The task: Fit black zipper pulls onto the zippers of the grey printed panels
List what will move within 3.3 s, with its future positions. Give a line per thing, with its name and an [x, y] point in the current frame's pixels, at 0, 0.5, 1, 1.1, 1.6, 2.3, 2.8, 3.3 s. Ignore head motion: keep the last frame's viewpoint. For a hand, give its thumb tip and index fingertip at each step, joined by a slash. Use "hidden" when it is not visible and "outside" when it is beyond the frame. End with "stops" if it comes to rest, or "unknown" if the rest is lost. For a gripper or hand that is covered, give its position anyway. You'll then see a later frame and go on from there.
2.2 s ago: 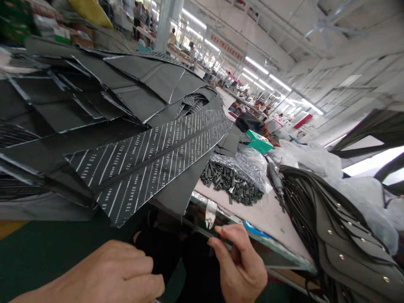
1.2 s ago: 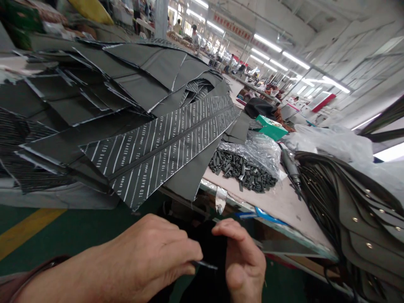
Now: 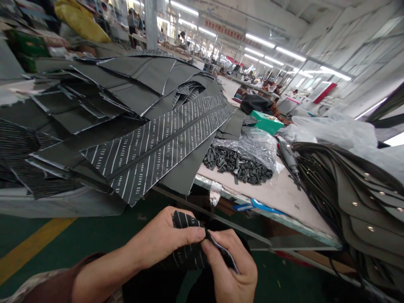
grey printed zipper panel: [197, 242] [198, 230] [196, 225] [195, 225] [196, 221] [197, 219] [197, 220] [205, 214]
left hand: [209, 235]/[197, 245] [205, 227]/[203, 231] [207, 206]/[198, 234] [208, 206]/[198, 231] [210, 204]/[198, 225] [212, 202]/[201, 221] [212, 202]/[201, 222] [204, 224]/[202, 228]
right hand: [207, 243]/[204, 240] [205, 236]/[206, 232] [220, 222]/[219, 232] [219, 219]/[219, 230] [217, 215]/[217, 223] [218, 210]/[218, 217] [217, 211]/[217, 219] [214, 219]/[215, 213]

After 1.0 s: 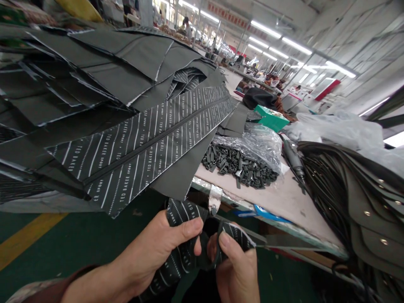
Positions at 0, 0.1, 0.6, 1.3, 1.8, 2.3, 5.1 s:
grey printed zipper panel: [193, 240] [191, 239] [192, 235] [193, 232] [193, 234] [203, 223] [168, 259]
left hand: [205, 219]/[194, 251] [207, 219]/[194, 249] [209, 216]/[195, 241] [212, 213]/[199, 236] [212, 213]/[198, 236] [201, 238]/[199, 240] [137, 299]/outside
right hand: [220, 236]/[219, 246] [219, 232]/[218, 243] [217, 227]/[216, 234] [218, 221]/[218, 228] [217, 222]/[217, 230] [214, 232]/[214, 222] [218, 174]/[216, 175]

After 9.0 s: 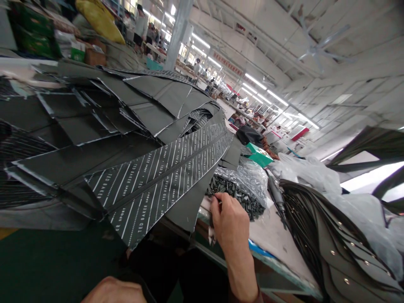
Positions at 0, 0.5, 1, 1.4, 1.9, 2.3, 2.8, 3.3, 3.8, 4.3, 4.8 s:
grey printed zipper panel: hidden hidden outside outside [177, 294] outside [191, 289] [192, 283] [193, 276] [194, 274] [196, 269]
black zipper pull: hidden [223, 248] [209, 249] [210, 242] stops
right hand: [217, 199]/[214, 197] [225, 250]/[224, 248] [213, 257]/[209, 258] [212, 246]/[210, 247] outside/[197, 289] outside outside [222, 264]/[218, 290] [217, 257]/[214, 282] [217, 254]/[214, 279] [217, 247]/[213, 262]

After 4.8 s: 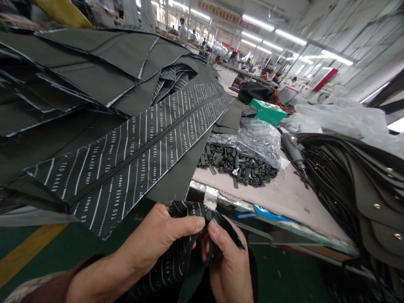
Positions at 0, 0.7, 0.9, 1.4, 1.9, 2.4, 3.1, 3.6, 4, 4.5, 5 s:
grey printed zipper panel: [184, 248] [194, 243] [191, 243] [193, 251] [191, 254] [194, 251] [193, 252] [194, 245] [193, 242] [192, 251] [190, 253]
left hand: [211, 220]/[203, 236] [208, 230]/[204, 234] [214, 220]/[209, 234] [205, 234]/[209, 233] [204, 239]/[209, 233] [206, 233]/[209, 232] [207, 234]/[210, 229] [210, 223]/[207, 231] [212, 224]/[209, 222] [205, 235]/[207, 231] [204, 236]/[206, 233]
right hand: [211, 221]/[210, 237] [210, 232]/[206, 222] [211, 227]/[208, 231] [209, 237]/[205, 230] [208, 239]/[205, 228] [209, 236]/[205, 226] [210, 239]/[206, 233] [211, 227]/[206, 219] [211, 224]/[207, 217] [209, 235]/[205, 226] [208, 237]/[205, 227]

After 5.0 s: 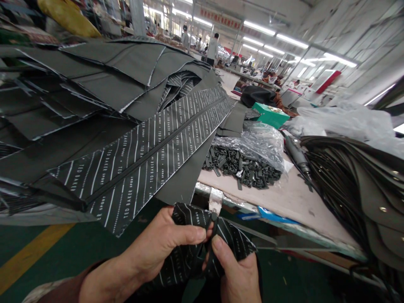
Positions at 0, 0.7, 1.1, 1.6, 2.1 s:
left hand: [211, 234]/[212, 233] [210, 236]/[210, 234] [210, 236]/[211, 233] [209, 238]/[207, 241] [211, 234]/[212, 234]

